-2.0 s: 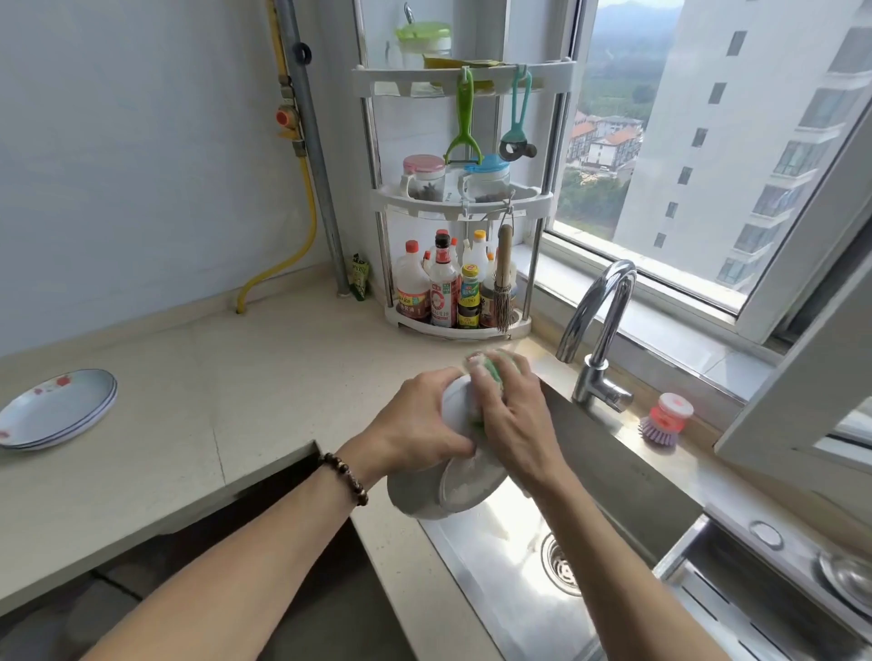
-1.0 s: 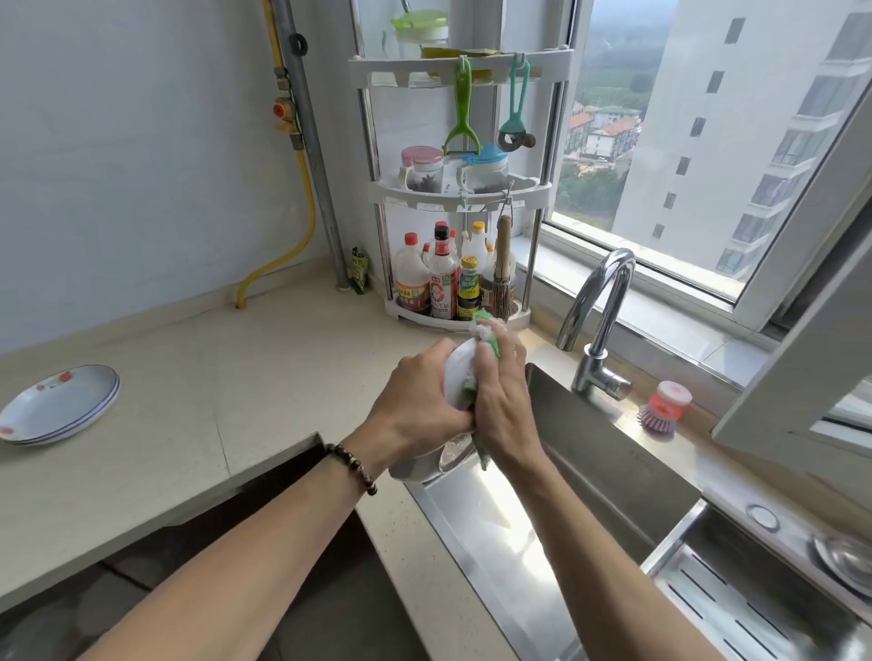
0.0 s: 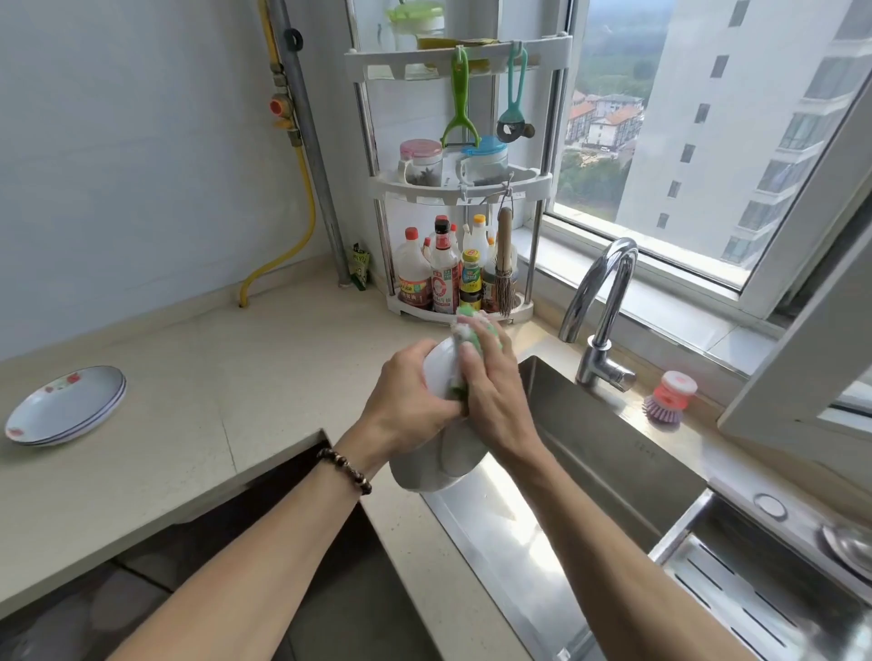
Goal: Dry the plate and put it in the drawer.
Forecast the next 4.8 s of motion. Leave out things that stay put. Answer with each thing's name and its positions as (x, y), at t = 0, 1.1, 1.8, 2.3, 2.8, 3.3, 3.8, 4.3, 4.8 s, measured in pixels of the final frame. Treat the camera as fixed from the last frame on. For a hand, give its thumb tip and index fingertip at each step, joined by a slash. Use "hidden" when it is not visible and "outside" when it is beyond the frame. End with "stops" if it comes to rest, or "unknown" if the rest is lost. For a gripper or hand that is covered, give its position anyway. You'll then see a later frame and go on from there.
white plate with blue flowers: (441, 416) (455, 443) (466, 409) (451, 407) (463, 430) (457, 416) (462, 414) (475, 427) (456, 424)
green and white striped cloth: (466, 348) (522, 432) (503, 403) (490, 360) (538, 420) (497, 359) (505, 402) (545, 421) (496, 390)
left hand: (476, 407)/(459, 368) (482, 448)/(478, 392) (487, 418)/(477, 360) (485, 410)/(470, 364) (492, 435)/(494, 372) (490, 414)/(477, 363) (490, 420)/(476, 357) (498, 430)/(475, 368) (477, 418)/(469, 366)
right hand: (469, 340)/(449, 324) (497, 340)/(488, 378) (517, 336)/(485, 332) (485, 333)/(467, 312) (510, 323)/(504, 365) (484, 337)/(463, 315) (512, 325)/(480, 320) (533, 332)/(510, 361) (490, 329)/(462, 324)

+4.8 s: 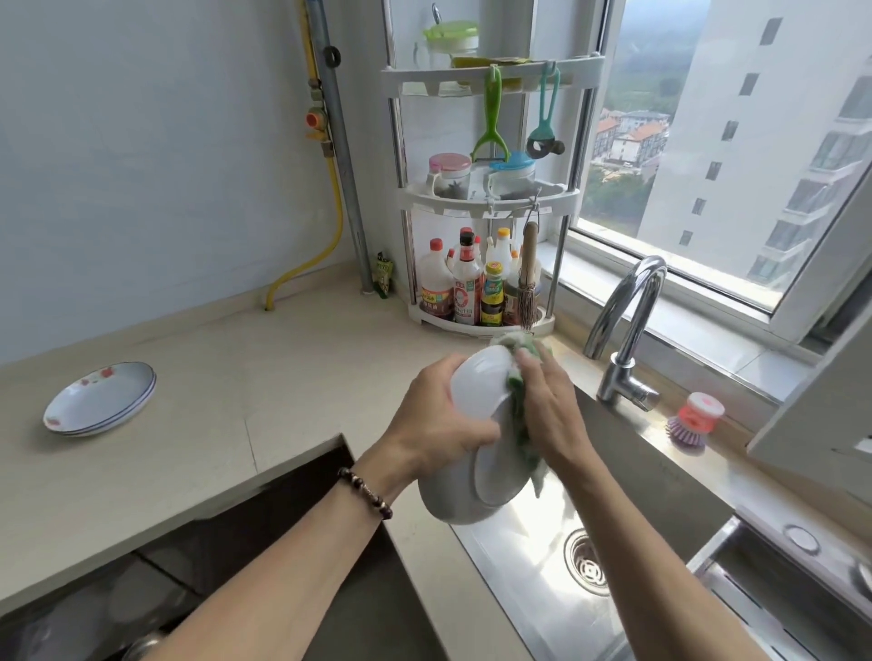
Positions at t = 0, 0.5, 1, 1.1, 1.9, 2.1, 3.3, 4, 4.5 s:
white plate with blue flowers: (481, 435) (469, 418) (454, 413) (457, 416) (401, 371) (397, 380) (8, 659) outside outside
green and white striped cloth: (522, 402) (512, 404) (495, 391) (502, 380) (451, 387) (457, 406) (184, 552) outside outside
left hand: (503, 429)/(496, 377) (491, 418)/(481, 369) (458, 386)/(438, 358) (460, 389)/(439, 361) (406, 357)/(373, 342) (403, 365)/(372, 349) (77, 630)/(90, 557) outside outside
right hand: (518, 342)/(489, 335) (527, 342)/(501, 326) (474, 394)/(457, 354) (476, 390)/(463, 345) (454, 365)/(457, 340) (438, 378)/(447, 347) (149, 456)/(146, 455) outside outside

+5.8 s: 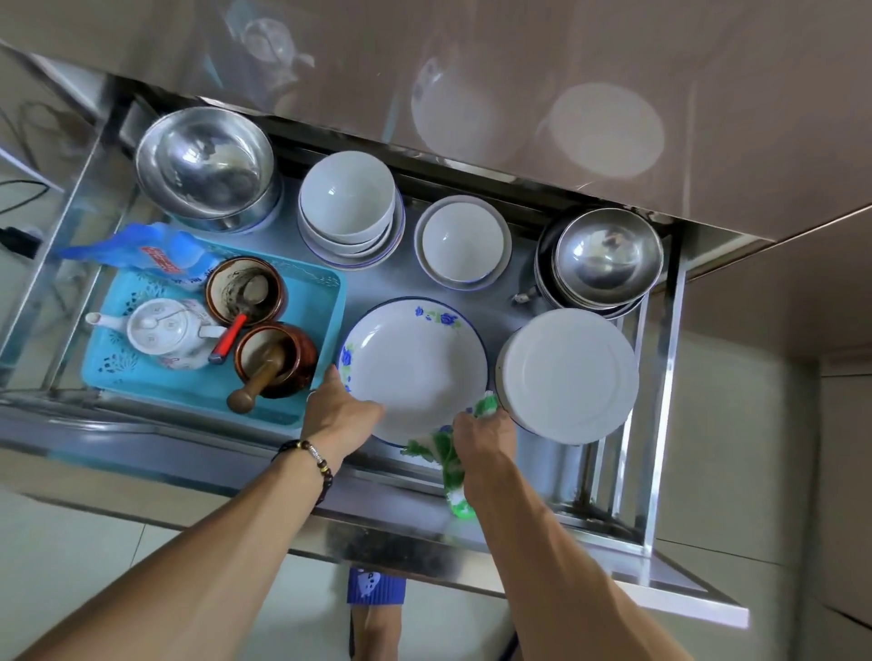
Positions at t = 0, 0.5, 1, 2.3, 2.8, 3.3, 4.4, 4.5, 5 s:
white plate with blue flowers: (413, 371) (410, 376) (665, 471) hidden hidden hidden hidden hidden hidden
green and white striped cloth: (454, 457) (478, 454) outside hidden hidden hidden hidden hidden hidden
left hand: (382, 409)/(357, 379) (378, 417)/(370, 399) outside unknown
right hand: (470, 422)/(478, 417) (471, 439)/(461, 440) outside unknown

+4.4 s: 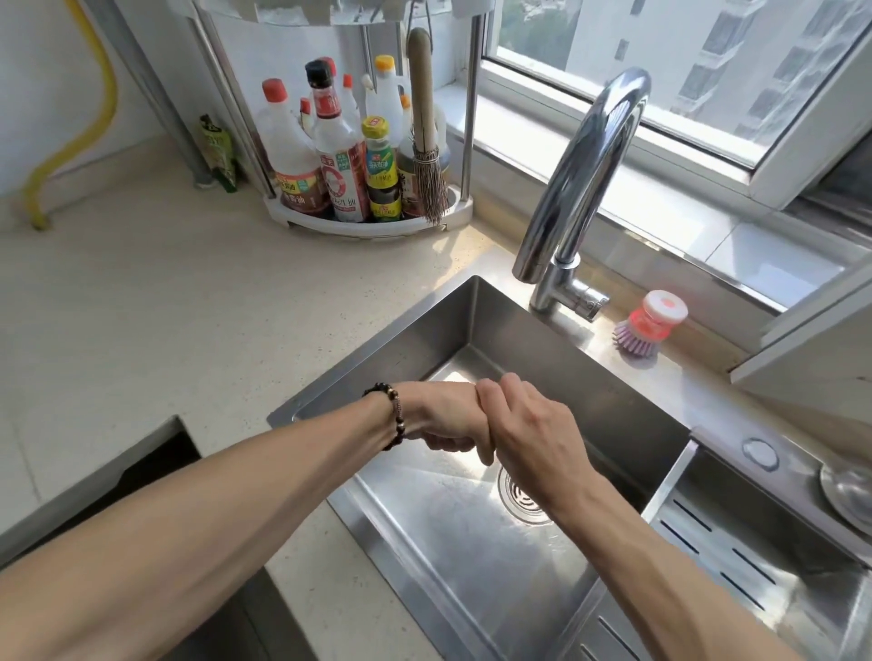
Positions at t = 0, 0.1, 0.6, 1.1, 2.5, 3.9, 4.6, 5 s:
green and white striped cloth: hidden hidden hidden (463, 361) outside outside outside (265, 387)
white plate with red flowers: outside outside outside outside outside outside outside (136, 355)
left hand: (480, 456)/(475, 432) (482, 442)/(477, 433) (458, 373)/(450, 374) (453, 341)/(444, 341) outside outside outside (6, 328)/outside
right hand: (515, 435)/(500, 406) (518, 446)/(508, 418) (489, 386)/(489, 393) (481, 356)/(473, 354) outside outside outside (255, 383)/(261, 340)

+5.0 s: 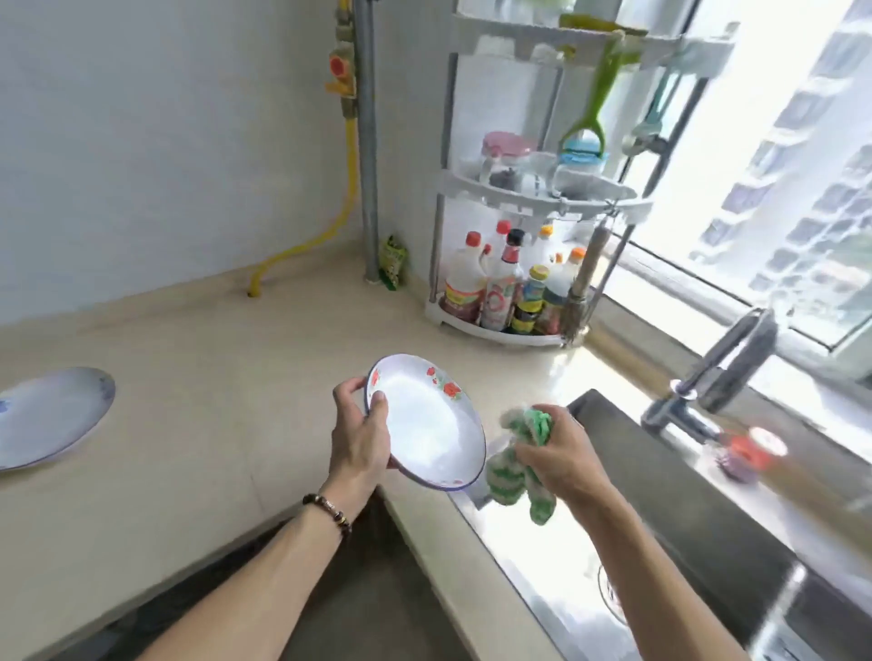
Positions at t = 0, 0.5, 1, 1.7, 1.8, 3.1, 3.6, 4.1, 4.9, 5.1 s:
green and white striped cloth: (522, 463) (696, 517) (671, 476) (676, 470) (678, 464) (667, 441) (686, 453) (638, 471) stops
white plate with red flowers: (424, 421) (650, 487) (732, 520) (701, 520) (697, 518) (695, 481) (707, 488) (667, 450) (667, 443) (656, 451)
left hand: (376, 390)/(368, 380) (594, 422)/(594, 402) (643, 425)/(662, 438) (645, 426)/(637, 418) (641, 421)/(623, 405) (625, 390)/(610, 373) (644, 398)/(639, 386) (594, 364)/(594, 356) (595, 359)/(595, 359) (581, 366)/(594, 377)
right hand: (520, 459)/(516, 428) (716, 518)/(711, 497) (666, 472)/(637, 425) (665, 456)/(648, 418) (655, 455)/(647, 419) (657, 429)/(634, 395) (679, 444)/(656, 415) (603, 534)/(604, 445) (603, 559)/(595, 469) (626, 524)/(620, 479)

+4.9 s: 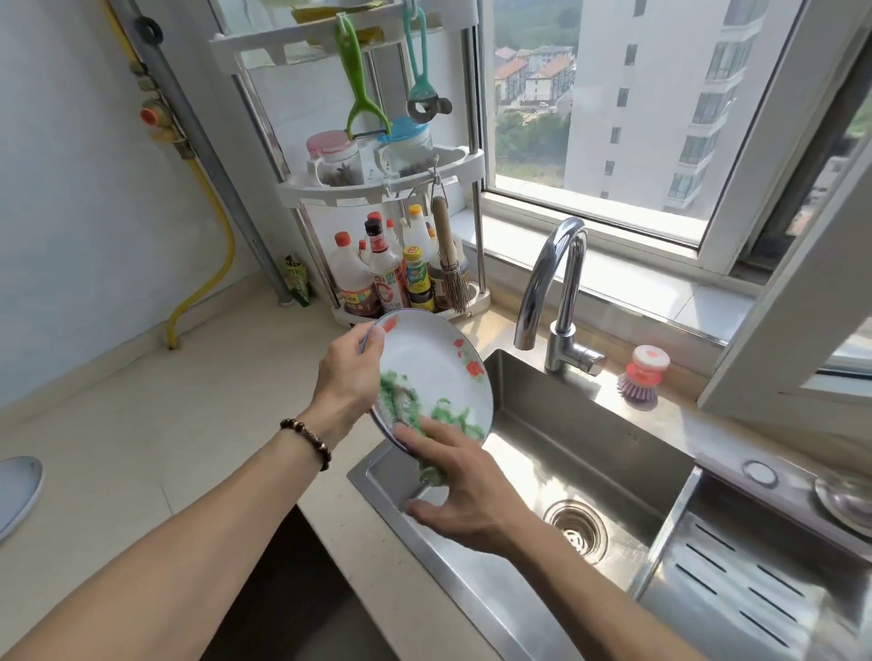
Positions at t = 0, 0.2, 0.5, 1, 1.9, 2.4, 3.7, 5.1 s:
green and white striped cloth: (424, 420) (454, 413) (432, 397) (405, 419) (423, 409) (411, 405) (402, 403) (436, 403)
white plate with red flowers: (428, 384) (422, 395) (427, 372) (410, 392) (424, 387) (420, 378) (401, 371) (398, 402)
left hand: (375, 325)/(391, 323) (369, 334)/(390, 340) (402, 369)/(388, 354) (349, 353)/(370, 360) (394, 392)/(385, 362) (371, 363)/(381, 332) (339, 351)/(354, 338) (338, 351)/(365, 349)
right hand: (405, 506)/(388, 426) (458, 465)/(438, 427) (427, 445)/(416, 428) (402, 498)/(382, 413) (435, 456)/(425, 435) (397, 496)/(394, 409) (395, 462)/(387, 404) (432, 450)/(418, 438)

